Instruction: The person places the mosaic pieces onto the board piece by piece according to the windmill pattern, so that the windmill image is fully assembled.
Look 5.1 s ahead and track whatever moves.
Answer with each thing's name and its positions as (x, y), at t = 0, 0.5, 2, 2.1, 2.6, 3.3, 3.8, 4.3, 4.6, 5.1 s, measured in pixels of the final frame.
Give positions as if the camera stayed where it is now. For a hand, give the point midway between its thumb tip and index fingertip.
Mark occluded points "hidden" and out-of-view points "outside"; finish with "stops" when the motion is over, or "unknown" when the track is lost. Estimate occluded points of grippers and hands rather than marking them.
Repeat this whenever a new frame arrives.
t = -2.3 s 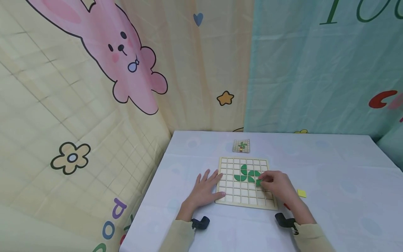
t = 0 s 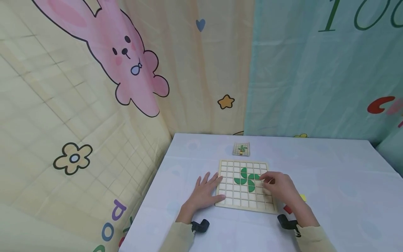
red square tile: (288, 197) (288, 197) (287, 196) (287, 196) (286, 195) (280, 188) (273, 186) (263, 185) (259, 186) (254, 185)
right hand: (261, 183) (276, 186) (286, 199) (287, 199) (286, 197) (277, 189) (271, 187) (261, 187) (258, 186) (252, 186)

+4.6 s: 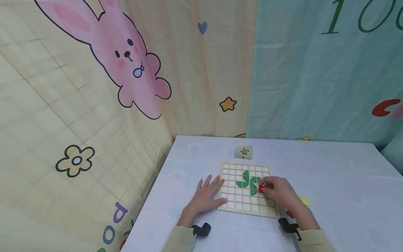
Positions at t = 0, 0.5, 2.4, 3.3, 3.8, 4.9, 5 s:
red square tile: (261, 189) (256, 189) (246, 192) stops
right hand: (260, 189) (254, 189) (245, 192) (245, 195) (253, 189) (298, 193) (301, 195)

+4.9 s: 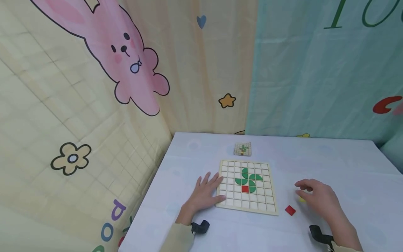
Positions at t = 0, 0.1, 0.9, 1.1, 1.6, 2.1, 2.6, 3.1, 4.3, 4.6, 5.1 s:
yellow square tile: (302, 200) (302, 200) (303, 198) (303, 198) (304, 197) (302, 195) (301, 192) (299, 191) (275, 186) (270, 185) (263, 189)
right hand: (296, 191) (300, 193) (301, 201) (301, 200) (301, 199) (300, 197) (300, 194) (299, 193) (276, 187) (270, 186) (262, 190)

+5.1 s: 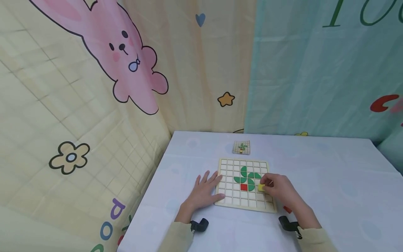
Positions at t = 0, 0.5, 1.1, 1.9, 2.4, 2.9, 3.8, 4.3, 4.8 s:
yellow square tile: (261, 188) (254, 190) (246, 193) stops
right hand: (261, 188) (253, 190) (246, 193) (244, 195) (244, 195) (252, 191) (267, 193) (275, 198) (280, 205)

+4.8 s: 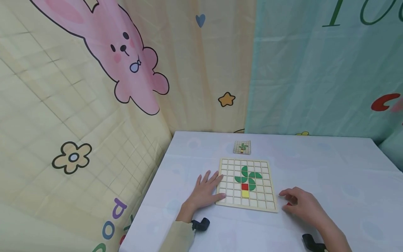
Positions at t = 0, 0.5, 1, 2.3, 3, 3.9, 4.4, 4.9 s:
red square tile: (290, 204) (291, 206) (291, 205) (284, 199) (275, 195) (257, 196) (252, 199) (246, 202)
right hand: (281, 204) (286, 206) (286, 207) (281, 201) (274, 195) (257, 196) (251, 198) (246, 201)

